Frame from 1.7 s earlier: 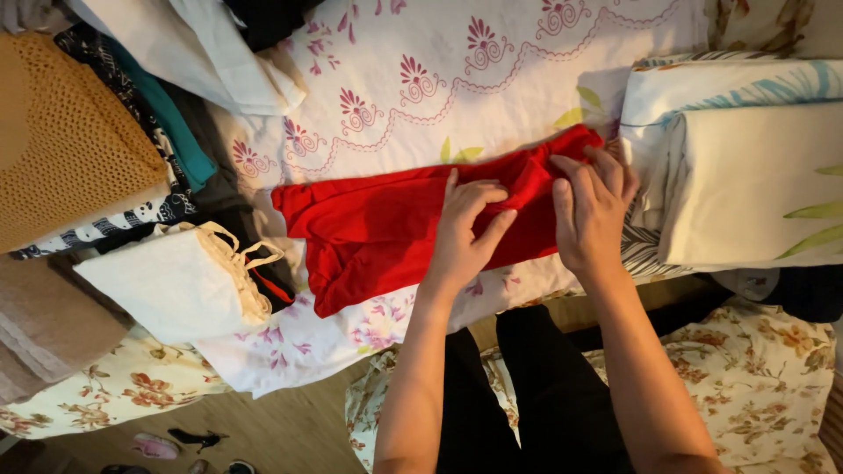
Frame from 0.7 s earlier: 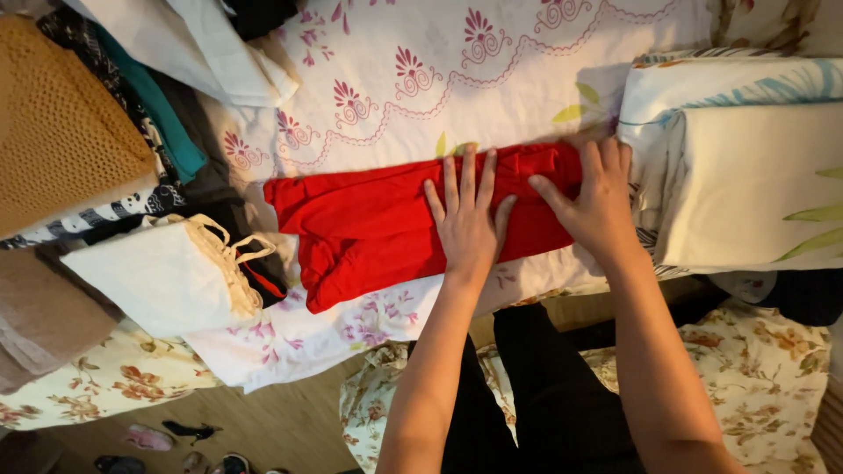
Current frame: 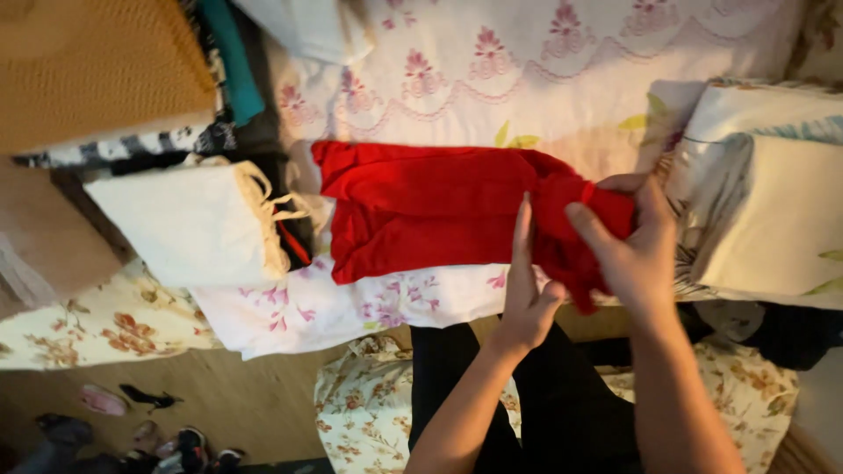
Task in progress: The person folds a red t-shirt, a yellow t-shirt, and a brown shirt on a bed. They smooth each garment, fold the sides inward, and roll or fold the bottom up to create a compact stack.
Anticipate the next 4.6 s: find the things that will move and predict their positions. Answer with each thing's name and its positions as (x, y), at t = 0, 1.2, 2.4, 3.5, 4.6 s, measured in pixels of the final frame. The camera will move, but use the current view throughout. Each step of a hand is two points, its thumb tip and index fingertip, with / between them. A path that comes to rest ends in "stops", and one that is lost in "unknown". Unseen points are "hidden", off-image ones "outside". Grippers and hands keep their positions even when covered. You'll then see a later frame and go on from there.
red t-shirt with mask print: (461, 211) (366, 210) (421, 149) (423, 139) (434, 141)
left hand: (566, 297)/(526, 202) (400, 180)/(364, 129) (334, 182)/(352, 168) (375, 56)/(368, 46) (378, 106)/(356, 109)
right hand: (568, 210)/(599, 189) (421, 222)/(465, 192) (425, 239)/(434, 226) (514, 83)/(527, 77) (482, 158)/(511, 143)

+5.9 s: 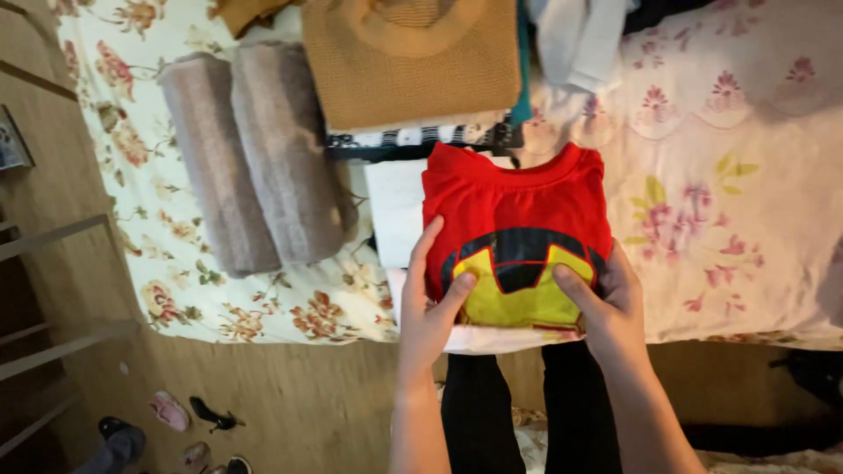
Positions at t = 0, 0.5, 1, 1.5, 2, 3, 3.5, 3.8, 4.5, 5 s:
red t-shirt with mask print: (516, 237) (422, 201) (434, 228) (422, 214) (418, 200) (421, 194) (447, 172) stops
left hand: (476, 275)/(439, 219) (360, 260)/(317, 230) (382, 251)/(350, 204) (362, 205)/(349, 193) (402, 213)/(391, 179) (407, 194)/(387, 161) (540, 132)/(538, 98) (702, 14)/(699, 5) outside outside
right hand: (554, 270)/(576, 234) (453, 266)/(478, 232) (447, 249)/(482, 217) (445, 206)/(453, 170) (407, 209)/(396, 174) (419, 210)/(430, 169) (562, 125)/(576, 113) (751, 5)/outside outside outside

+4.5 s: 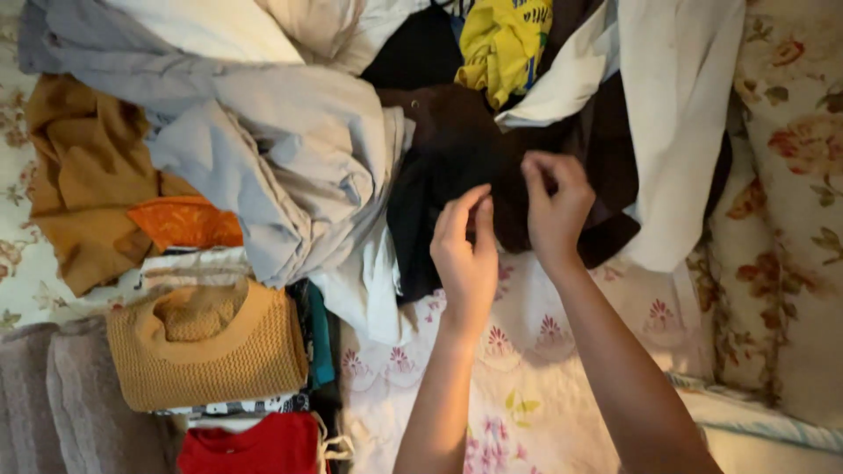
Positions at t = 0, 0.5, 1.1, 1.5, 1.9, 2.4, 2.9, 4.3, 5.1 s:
yellow t-shirt with blue lettering: (504, 46) (499, 50) (579, 368) outside hidden hidden hidden hidden hidden
left hand: (490, 198)/(492, 188) (488, 164)/(489, 152) (555, 392)/(546, 342) outside unknown
right hand: (526, 162)/(527, 158) (500, 111)/(509, 110) (561, 412)/(632, 325) outside unknown

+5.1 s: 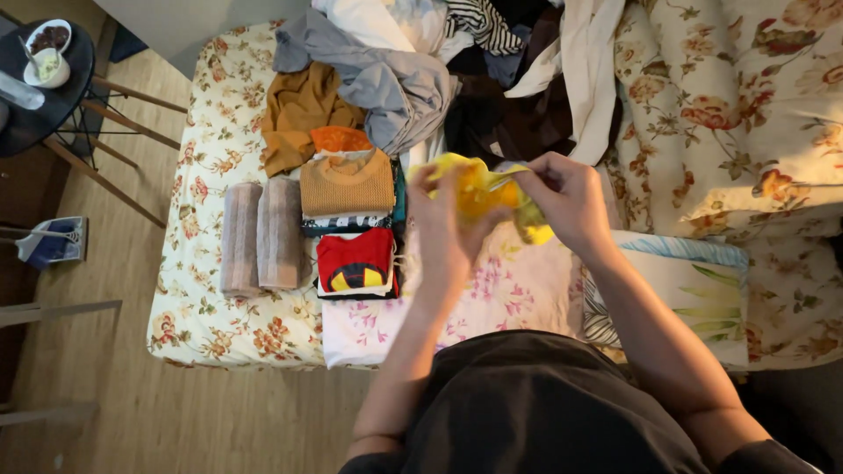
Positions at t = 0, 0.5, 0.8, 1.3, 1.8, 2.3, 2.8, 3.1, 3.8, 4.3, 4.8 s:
yellow t-shirt with blue lettering: (482, 195) (496, 231) (484, 227) (512, 202) (510, 233) (489, 208) (498, 245) (506, 251) (499, 228) (491, 207) (498, 213)
left hand: (517, 205)/(457, 155) (480, 175)/(461, 186) (463, 190)/(417, 178) (506, 183)/(494, 182) (525, 230)/(511, 160) (515, 219)/(430, 137) (497, 215)/(470, 166) (510, 222)/(502, 208) (451, 223)/(421, 173) (365, 214)/(356, 198) (382, 228)/(379, 219)
right hand: (520, 177)/(520, 178) (506, 215)/(517, 205) (529, 188)/(533, 181) (501, 230)/(523, 175) (510, 213)/(514, 195) (525, 212)/(516, 196) (533, 221)/(528, 207) (543, 185)/(542, 169) (598, 166)/(597, 164) (636, 179)/(640, 156) (611, 178)/(608, 153)

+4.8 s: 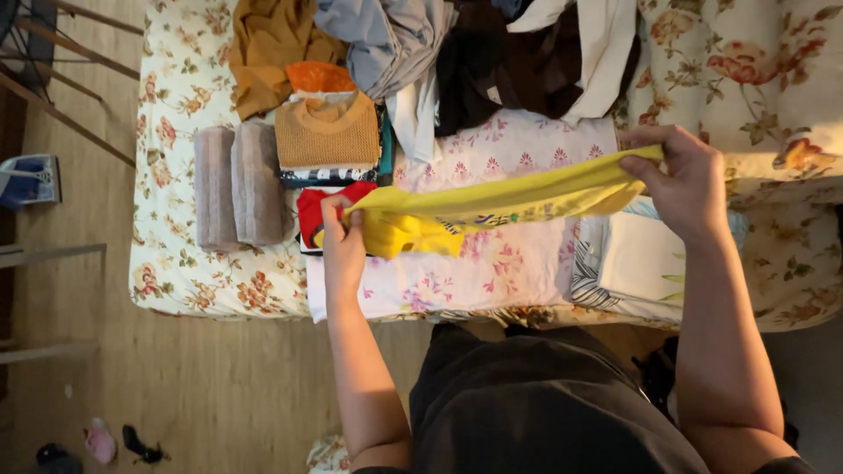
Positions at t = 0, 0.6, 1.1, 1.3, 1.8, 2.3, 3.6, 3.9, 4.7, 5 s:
yellow t-shirt with blue lettering: (490, 204) (472, 137) (475, 203) (480, 212) (474, 205) (481, 211) (483, 196) (484, 206) (473, 178) (486, 205)
left hand: (356, 216)/(352, 206) (361, 185)/(343, 165) (400, 284)/(405, 275) (400, 292)/(405, 268) (404, 244)/(388, 244) (393, 249)/(384, 252) (422, 175)/(415, 167) (412, 171)/(406, 173) (397, 155)/(388, 145) (442, 192)/(426, 173)
right hand: (626, 167)/(627, 136) (603, 160)/(600, 156) (552, 263)/(546, 260) (559, 279)/(552, 272) (502, 253)/(495, 236) (505, 248)/(519, 228) (525, 166)/(526, 150) (531, 156)/(537, 150) (441, 144)/(444, 131) (473, 190)/(467, 171)

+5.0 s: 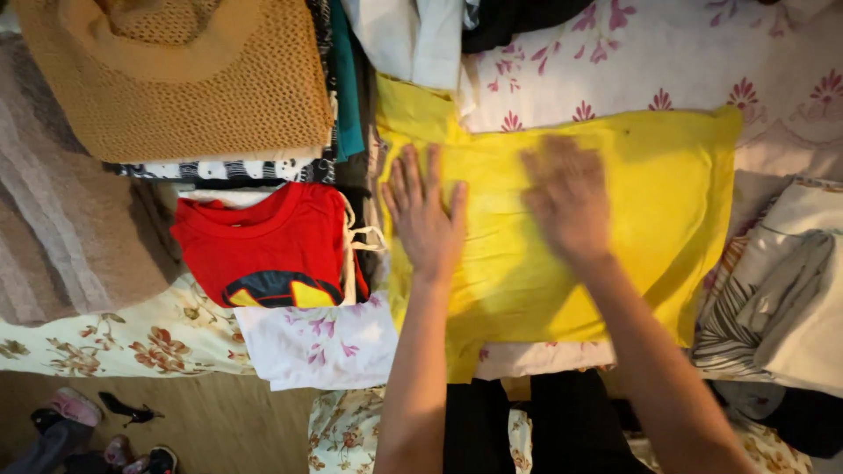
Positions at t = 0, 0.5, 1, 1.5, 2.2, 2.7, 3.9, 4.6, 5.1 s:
yellow t-shirt with blue lettering: (553, 234) (549, 239) (548, 243) (555, 259) (564, 246) (559, 238) (569, 241) (560, 240) (559, 245)
left hand: (464, 181)/(435, 146) (506, 282)/(505, 248) (474, 395)/(449, 359) (419, 403)/(426, 391) (419, 302)/(407, 293) (409, 305)/(401, 292) (438, 303)/(393, 254) (418, 275)/(398, 264) (411, 278)/(416, 291)
right hand: (527, 187)/(522, 154) (529, 283)/(526, 264) (604, 357)/(619, 323) (650, 363)/(638, 351) (693, 306)/(705, 307) (684, 283)/(699, 277) (462, 264)/(476, 259) (452, 267)/(466, 256) (480, 299)/(470, 312)

